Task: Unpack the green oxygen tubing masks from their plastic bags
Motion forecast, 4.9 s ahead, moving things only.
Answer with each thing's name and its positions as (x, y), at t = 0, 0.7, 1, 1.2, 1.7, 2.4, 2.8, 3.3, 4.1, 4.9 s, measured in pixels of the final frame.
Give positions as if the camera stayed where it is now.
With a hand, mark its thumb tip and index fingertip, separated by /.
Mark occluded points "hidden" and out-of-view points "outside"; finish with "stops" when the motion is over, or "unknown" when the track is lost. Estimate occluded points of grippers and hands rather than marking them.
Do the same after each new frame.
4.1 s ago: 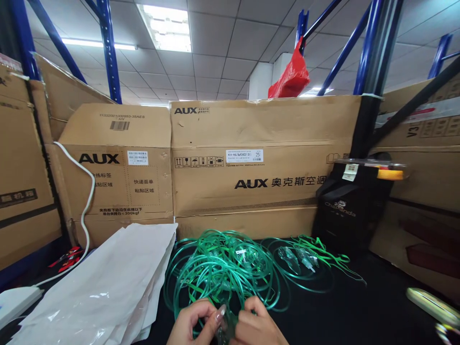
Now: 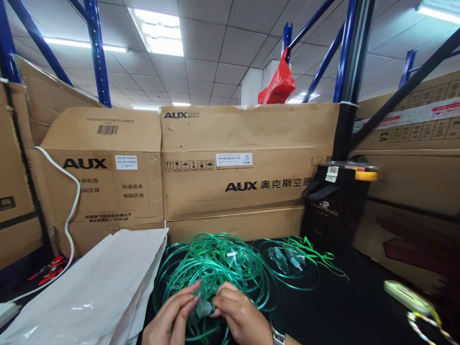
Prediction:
clear green oxygen mask: (206, 299) (214, 303) (213, 304) (245, 249) (272, 254) stops
coiled green oxygen tubing: hidden hidden hidden hidden (218, 285) (205, 288) (211, 287) (206, 290) (310, 242) (304, 247)
left hand: (186, 300)/(193, 295) (205, 310)/(210, 303) (205, 308)/(203, 282) (200, 308)/(198, 281) (198, 309)/(203, 287) (181, 295)/(178, 271) (179, 294)/(183, 279) (180, 292)/(181, 283) (202, 306)/(205, 293) (203, 307)/(205, 295)
right hand: (220, 306)/(213, 321) (216, 320)/(211, 278) (221, 304)/(226, 292) (254, 248)/(258, 250) (268, 241)/(267, 240) (248, 254)/(245, 260) (243, 271)/(235, 256) (230, 288)/(221, 279) (339, 231)/(333, 232) (330, 232)/(324, 232)

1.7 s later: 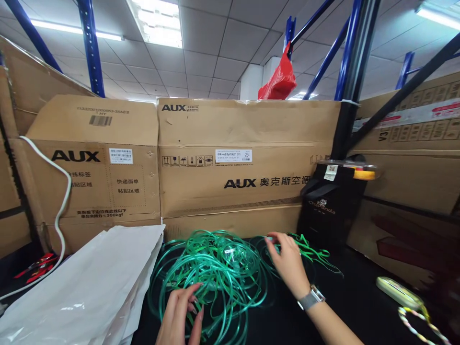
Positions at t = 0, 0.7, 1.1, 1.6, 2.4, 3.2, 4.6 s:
coiled green oxygen tubing: (216, 283) (202, 285) (208, 285) (204, 288) (307, 239) (301, 245) (298, 252)
left hand: (195, 307)/(200, 284) (177, 293)/(175, 269) (176, 292)/(179, 276) (177, 290)/(178, 280) (200, 304)/(202, 291) (200, 304)/(202, 293) (199, 310)/(206, 299)
right hand: (266, 239)/(265, 238) (247, 251)/(243, 258) (241, 268)/(233, 253) (229, 286)/(220, 276) (336, 229)/(330, 230) (327, 230)/(321, 229) (240, 268)/(242, 266)

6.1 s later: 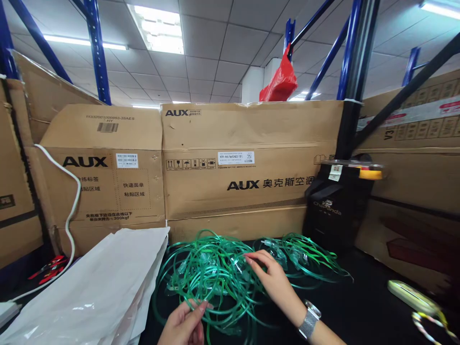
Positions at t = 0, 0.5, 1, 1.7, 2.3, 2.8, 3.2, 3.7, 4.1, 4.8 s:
loosely looped green oxygen tubing: (226, 292) (222, 295) (221, 290) (241, 154) (222, 128) (139, 249) (194, 284) (190, 256) (228, 129) (302, 193)
left hand: (206, 299)/(210, 309) (207, 299)/(213, 294) (205, 296)/(216, 312) (209, 303)/(211, 299) (213, 307)/(208, 293) (194, 287)/(194, 270) (191, 287)/(200, 273) (195, 287)/(200, 281) (191, 284)/(199, 289) outside/(227, 295)
right hand: (246, 259)/(241, 259) (219, 320)/(221, 321) (228, 294)/(226, 294) (285, 112)/(273, 124) (269, 90)/(255, 104) (183, 222)/(187, 227) (217, 276)/(212, 237) (219, 227)/(218, 233) (235, 151)/(233, 162) (218, 171)/(217, 189)

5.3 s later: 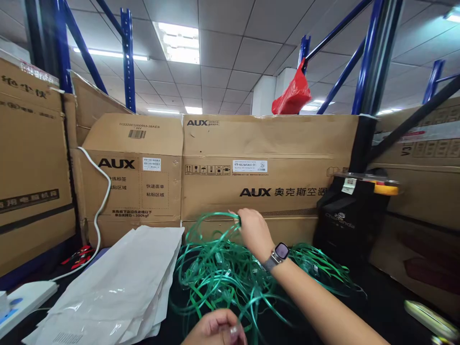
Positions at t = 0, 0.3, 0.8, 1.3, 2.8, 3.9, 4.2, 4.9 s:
loosely looped green oxygen tubing: (219, 244) (228, 282) (240, 303) (283, 204) (248, 279) (283, 267) (287, 255) (304, 262)
left hand: (238, 325)/(238, 333) (217, 286)/(219, 290) (212, 285)/(213, 286) (232, 311)/(219, 279) (224, 313)/(222, 301) (219, 311)/(227, 288) (218, 320)/(228, 292) (223, 315)/(217, 299)
right hand: (233, 216)/(233, 223) (226, 261)/(231, 270) (206, 340)/(213, 331) (272, 167)/(269, 174) (229, 302)/(229, 295) (263, 254)/(268, 271) (266, 240)/(273, 256) unknown

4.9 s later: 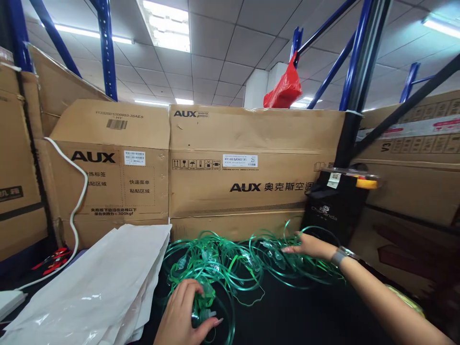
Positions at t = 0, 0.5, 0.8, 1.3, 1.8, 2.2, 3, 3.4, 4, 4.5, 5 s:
clear oxygen mask with green strap: (204, 302) (206, 308) (199, 295) (202, 296) (203, 310) (199, 321) (192, 294) (206, 301) (206, 317) (207, 320) (208, 322)
left hand: (211, 311)/(204, 296) (207, 304)/(205, 314) (195, 278)/(196, 293) (197, 281)/(199, 280) (205, 288)/(207, 294) (204, 289)/(198, 312) (190, 273)/(192, 288) (201, 284)/(200, 296) (210, 297)/(203, 311) (211, 298)/(202, 313) (210, 301)/(201, 316)

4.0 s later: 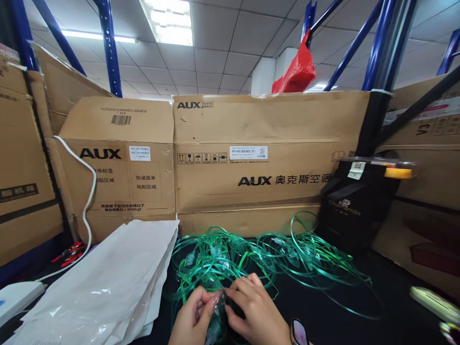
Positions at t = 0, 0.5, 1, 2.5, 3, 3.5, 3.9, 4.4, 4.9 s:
clear oxygen mask with green strap: (217, 316) (218, 319) (219, 322) (221, 320) (223, 322) (223, 324) (225, 325) (219, 312) (216, 304)
right hand: (230, 305)/(222, 301) (231, 303)/(223, 303) (229, 306)/(224, 307) (234, 311)/(225, 314) (231, 311)/(224, 317) (232, 307)/(224, 313) (236, 300)/(228, 312) (230, 282)/(228, 291) (231, 282)/(234, 298)

